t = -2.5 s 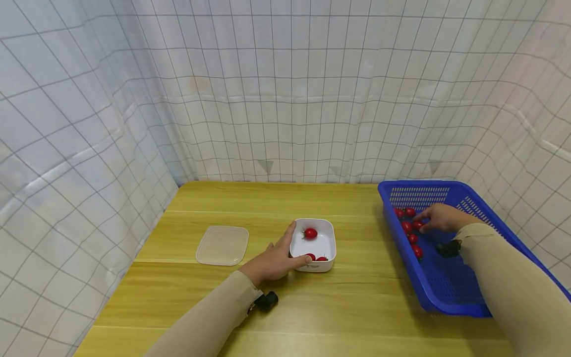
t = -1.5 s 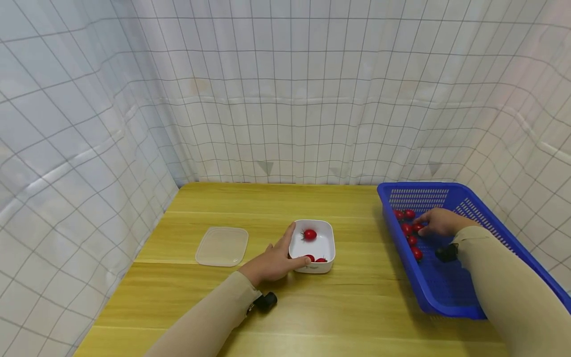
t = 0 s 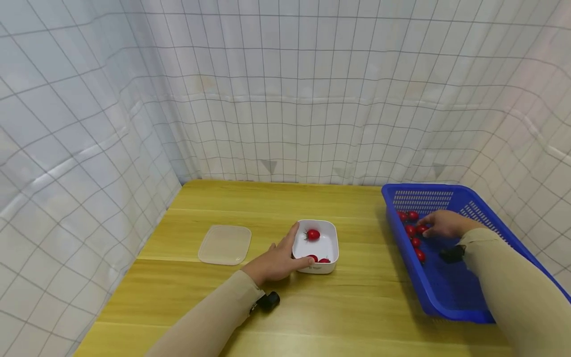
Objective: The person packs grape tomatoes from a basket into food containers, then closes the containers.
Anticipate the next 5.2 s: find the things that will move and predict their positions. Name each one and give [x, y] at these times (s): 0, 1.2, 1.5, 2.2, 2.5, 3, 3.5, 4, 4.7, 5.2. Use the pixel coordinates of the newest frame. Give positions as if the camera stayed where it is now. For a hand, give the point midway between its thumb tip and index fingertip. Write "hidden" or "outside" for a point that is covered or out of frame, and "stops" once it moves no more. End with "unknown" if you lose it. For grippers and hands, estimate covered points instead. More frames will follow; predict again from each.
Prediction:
red grape tomato: [422, 229] [353, 208] [333, 218] [322, 226] [319, 228] [317, 231] [300, 251] stops
right hand: [412, 232] [341, 210] [322, 222] [310, 228] [307, 230] [305, 233] [308, 227] [355, 196] [407, 210] [405, 215]

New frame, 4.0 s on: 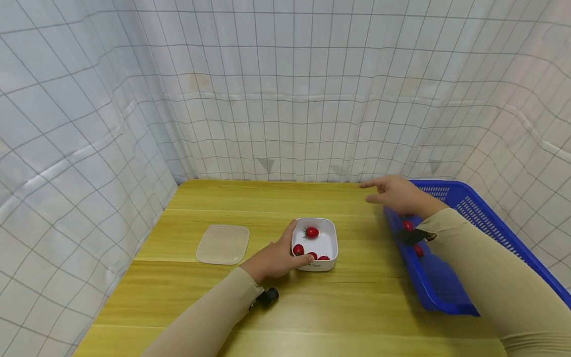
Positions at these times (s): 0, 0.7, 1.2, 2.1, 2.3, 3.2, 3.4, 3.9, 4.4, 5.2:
right hand: [352, 194] [403, 206] [402, 212] [405, 217] stops

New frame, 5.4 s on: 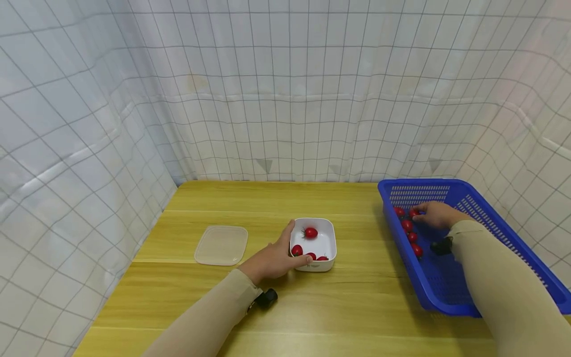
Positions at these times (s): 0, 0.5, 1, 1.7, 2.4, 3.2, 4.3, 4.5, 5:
red grape tomato: [414, 212] [418, 206] [398, 183] [328, 217] [320, 227] [317, 229] [310, 242] stops
right hand: [405, 215] [408, 208] [384, 186] [316, 223] [307, 230] [305, 231] [395, 202] [395, 209] [393, 213]

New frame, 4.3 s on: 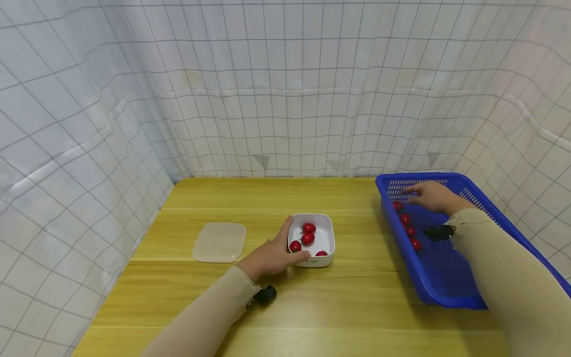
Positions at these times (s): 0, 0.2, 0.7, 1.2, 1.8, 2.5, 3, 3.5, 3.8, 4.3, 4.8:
right hand: [393, 197] [393, 204] [390, 208] [389, 209] [392, 210] [391, 209] [389, 210] [395, 210] stops

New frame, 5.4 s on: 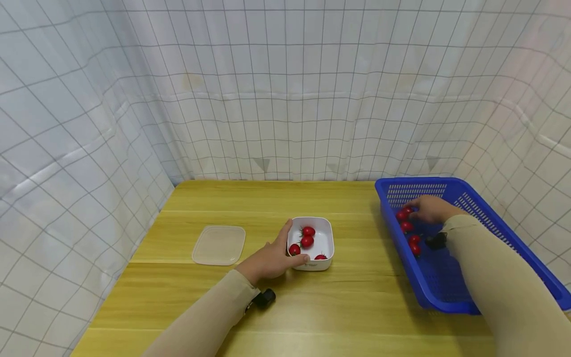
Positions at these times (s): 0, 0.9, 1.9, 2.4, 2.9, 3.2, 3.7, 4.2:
red grape tomato: [401, 215] [397, 184] [328, 210] [318, 223] [317, 227] [317, 229] stops
right hand: [396, 214] [383, 185] [318, 211] [308, 226] [306, 230] [306, 231] [304, 234] [302, 234]

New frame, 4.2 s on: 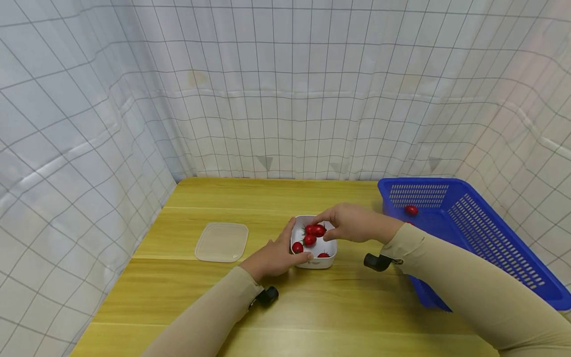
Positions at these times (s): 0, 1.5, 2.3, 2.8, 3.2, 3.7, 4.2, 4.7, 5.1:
red grape tomato: [319, 230] [315, 250] stops
red grape tomato: [411, 210] [411, 210] [416, 212] [415, 212] [415, 213] [415, 213] [416, 212] [416, 211] [415, 188]
right hand: [306, 232] [405, 207] [405, 214] [405, 215] [404, 215] [404, 215] [404, 215] [406, 214] [402, 192]

